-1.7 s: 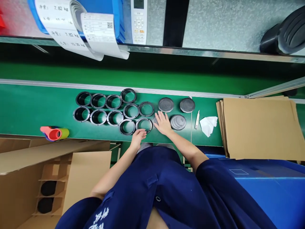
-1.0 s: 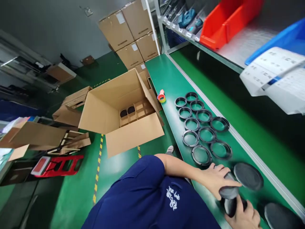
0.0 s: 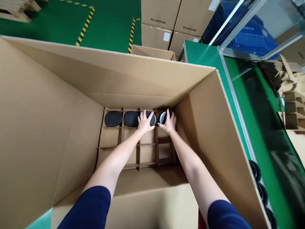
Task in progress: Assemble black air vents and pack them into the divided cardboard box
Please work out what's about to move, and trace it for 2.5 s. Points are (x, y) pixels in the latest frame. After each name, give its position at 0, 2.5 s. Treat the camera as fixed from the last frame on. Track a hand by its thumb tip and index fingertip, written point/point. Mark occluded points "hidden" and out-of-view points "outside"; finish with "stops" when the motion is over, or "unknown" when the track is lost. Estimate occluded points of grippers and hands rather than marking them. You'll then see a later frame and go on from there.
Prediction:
black round air vent: (151, 118) (181, 177)
black round air vent: (164, 118) (202, 171)
left hand: (154, 127)/(153, 112) (191, 217)/(186, 190)
right hand: (159, 124)/(168, 110) outside

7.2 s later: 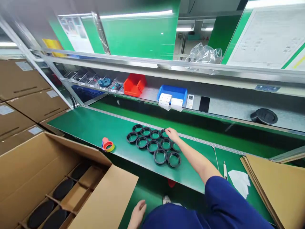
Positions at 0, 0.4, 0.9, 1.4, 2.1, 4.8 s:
white weight label: (164, 104) (164, 104) (165, 101) (165, 103) (155, 118) hidden
left hand: (152, 194)/(148, 195) (149, 135)/(149, 134) (162, 97)/(165, 96) (163, 98)/(165, 98) (169, 103)/(170, 101) unknown
right hand: (166, 131)/(164, 132) (165, 105)/(167, 102) (168, 102)/(167, 101) (168, 102)/(167, 101) (159, 113)/(160, 115) unknown

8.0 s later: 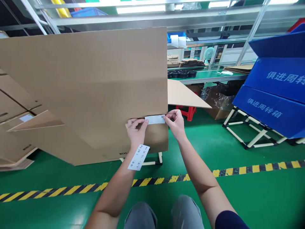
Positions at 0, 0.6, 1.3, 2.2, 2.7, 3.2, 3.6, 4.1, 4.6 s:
white weight label: (139, 157) (142, 153) (146, 151) (142, 159) (156, 131) (156, 124) stops
left hand: (147, 120)/(146, 121) (147, 118)/(146, 119) (147, 117)/(142, 119) (139, 123)/(138, 124) (149, 130)/(147, 130) (148, 124)/(148, 125) (149, 124)/(148, 124) (149, 123)/(148, 125) (147, 124)/(141, 125)
right hand: (163, 116)/(170, 114) (163, 113)/(171, 112) (165, 111)/(173, 112) (150, 147)/(154, 149) (164, 128)/(166, 129) (163, 121)/(165, 124) (164, 121)/(165, 124) (164, 121)/(165, 124) (167, 119)/(175, 122)

